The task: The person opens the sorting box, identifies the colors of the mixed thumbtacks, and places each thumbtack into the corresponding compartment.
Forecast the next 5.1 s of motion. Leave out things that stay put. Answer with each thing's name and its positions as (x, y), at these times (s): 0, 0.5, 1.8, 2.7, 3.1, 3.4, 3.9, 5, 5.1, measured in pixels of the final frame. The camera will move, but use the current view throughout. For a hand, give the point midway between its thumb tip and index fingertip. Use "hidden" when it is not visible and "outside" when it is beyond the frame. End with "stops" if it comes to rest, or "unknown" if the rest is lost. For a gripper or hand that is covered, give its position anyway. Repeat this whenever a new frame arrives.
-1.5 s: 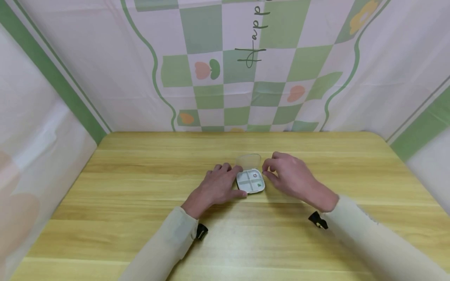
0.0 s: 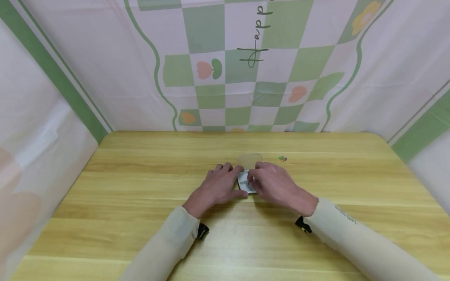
right hand: (261, 183) (260, 183) (269, 181) (278, 173) (279, 171) (281, 169) (286, 165) (292, 161) (292, 161)

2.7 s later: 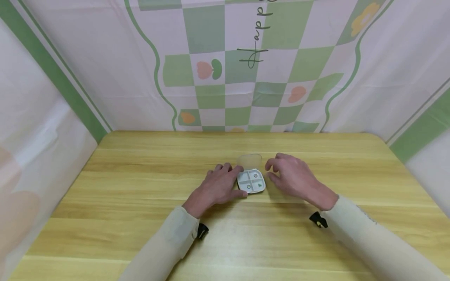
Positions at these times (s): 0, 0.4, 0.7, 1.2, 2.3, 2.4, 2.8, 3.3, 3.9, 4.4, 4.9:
copper-pink thumbtack: hidden hidden hidden hidden hidden hidden hidden hidden (277, 164) (266, 168) (256, 172)
right hand: (277, 173) (278, 171) (281, 169) (286, 165) (291, 161) (291, 161) (292, 162) (293, 163) (290, 164) (276, 169) (268, 174)

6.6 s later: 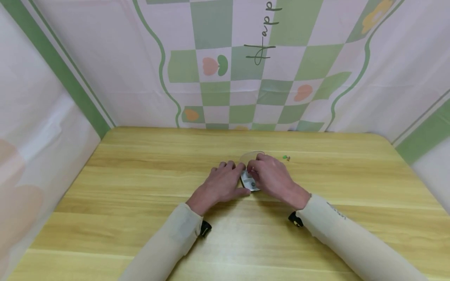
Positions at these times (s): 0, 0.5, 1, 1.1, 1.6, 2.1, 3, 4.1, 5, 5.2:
orange thumbtack: (288, 160) (288, 160) (288, 160) (288, 160) (288, 160) (288, 160) (288, 160) (287, 160) (276, 163) (271, 164)
right hand: (260, 174) (261, 174) (271, 171) (273, 170) (285, 162) (297, 161) (298, 161) (297, 159) (286, 163) (282, 165)

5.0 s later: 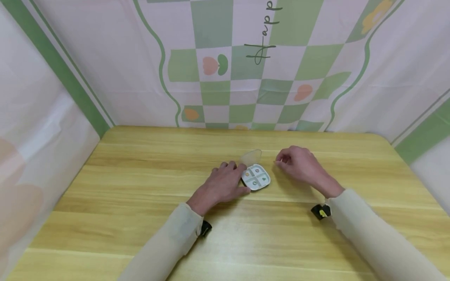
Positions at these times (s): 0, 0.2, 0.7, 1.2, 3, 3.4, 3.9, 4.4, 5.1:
orange thumbtack: (276, 162) (271, 164) (264, 168) (255, 171) (250, 174) stops
right hand: (286, 163) (282, 165) (275, 169) (267, 172) (267, 171) (273, 168) (280, 165) (288, 161) (298, 159)

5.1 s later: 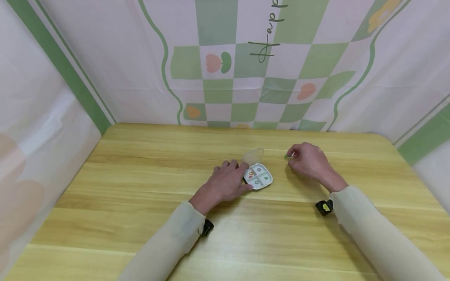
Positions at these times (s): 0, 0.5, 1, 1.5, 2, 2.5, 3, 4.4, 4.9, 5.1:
green thumbtack: (287, 156) (287, 156) (287, 156) (286, 157) (286, 158) (285, 159) (281, 162) (268, 176) (266, 179) (266, 179)
right hand: (300, 159) (298, 157) (297, 158) (298, 159) (297, 160) (296, 160) (292, 163) (279, 176) stops

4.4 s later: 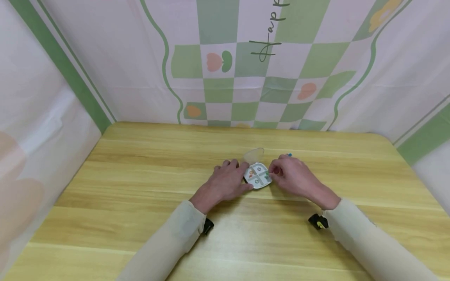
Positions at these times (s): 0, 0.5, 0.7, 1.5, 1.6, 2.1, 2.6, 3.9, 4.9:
blue thumbtack: (290, 155) (290, 155) (290, 155) (290, 155) (290, 155) (290, 155) (290, 155) (288, 155) (277, 159)
right hand: (279, 175) (279, 175) (280, 175) (286, 168) (287, 168) (294, 162) (301, 156) (301, 157) (289, 161)

